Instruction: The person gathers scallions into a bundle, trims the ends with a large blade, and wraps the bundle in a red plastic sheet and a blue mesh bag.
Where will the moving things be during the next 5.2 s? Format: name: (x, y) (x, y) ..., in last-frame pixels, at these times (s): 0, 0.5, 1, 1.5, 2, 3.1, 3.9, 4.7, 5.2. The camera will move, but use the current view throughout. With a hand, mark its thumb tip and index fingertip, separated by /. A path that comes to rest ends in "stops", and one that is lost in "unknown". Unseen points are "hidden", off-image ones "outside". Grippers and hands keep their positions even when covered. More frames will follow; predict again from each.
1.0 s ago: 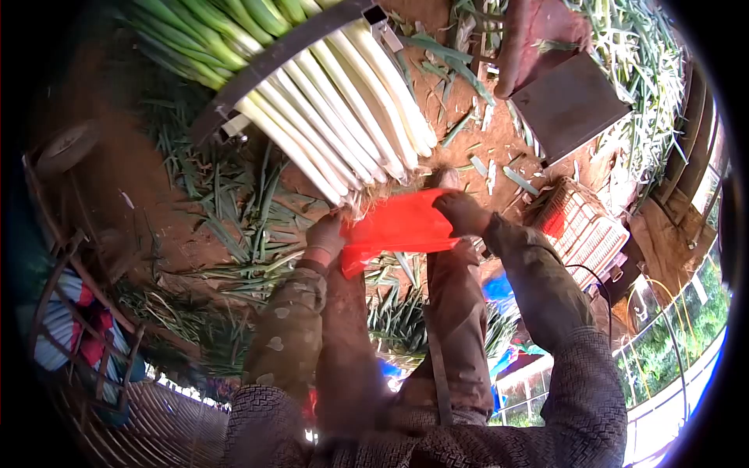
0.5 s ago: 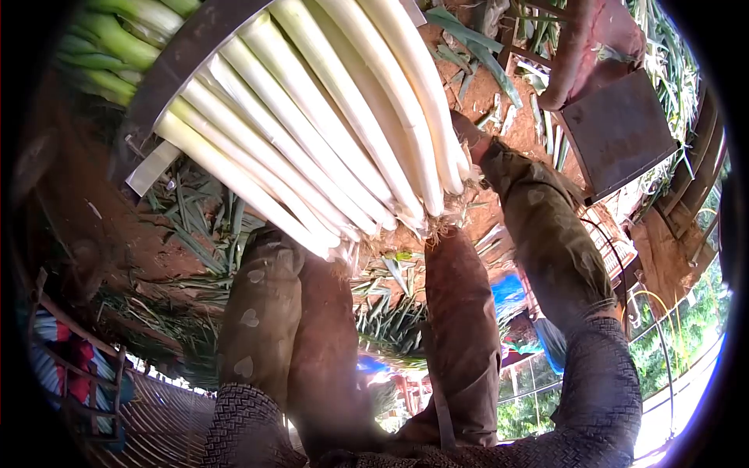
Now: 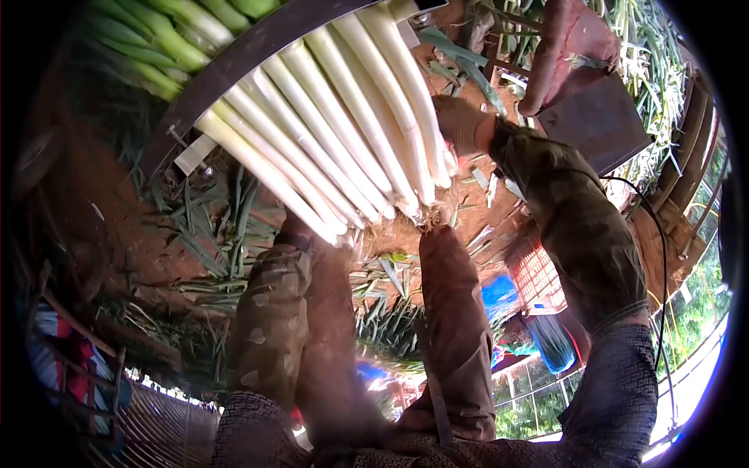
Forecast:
red plastic wrap bag: (449, 149) (441, 129) (392, 223) (372, 212) (390, 186) stops
left hand: (337, 199)/(325, 181) (328, 226)/(322, 211) (357, 284)/(352, 259) (312, 239)/(304, 234) (259, 209)/(252, 202) (460, 374)/(458, 362) (402, 367)/(393, 365) (470, 370)/(466, 373) (460, 363)/(466, 364)
right hand: (438, 149)/(424, 127) (468, 168)/(466, 156) (467, 204)/(462, 187) (439, 191)/(453, 180) (454, 133)/(467, 104) (555, 319)/(553, 315) (531, 357)/(531, 351) (513, 320)/(517, 316) (508, 290)/(504, 288)

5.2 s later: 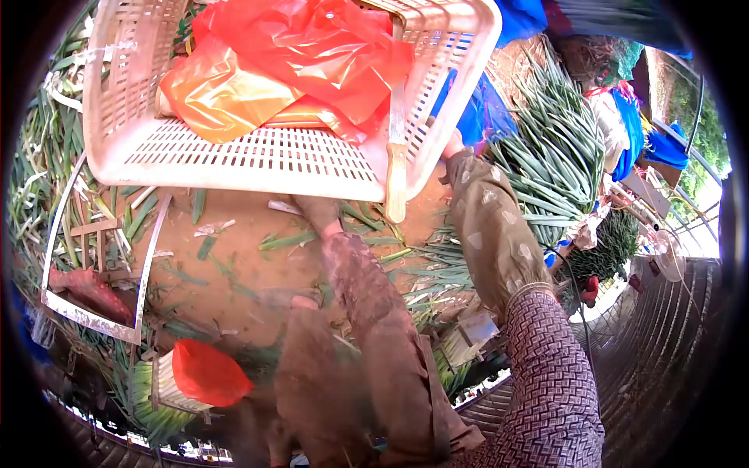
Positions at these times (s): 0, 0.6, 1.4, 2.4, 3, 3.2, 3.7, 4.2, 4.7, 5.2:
blue mesh bag: (477, 111) (378, 307) (230, 449) outside outside outside outside outside outside outside
left hand: (296, 425)/(283, 431) (289, 413)/(282, 398) outside outside outside outside outside outside outside outside
right hand: (417, 132)/(421, 127) (373, 403)/(379, 392) outside outside outside outside outside outside outside outside

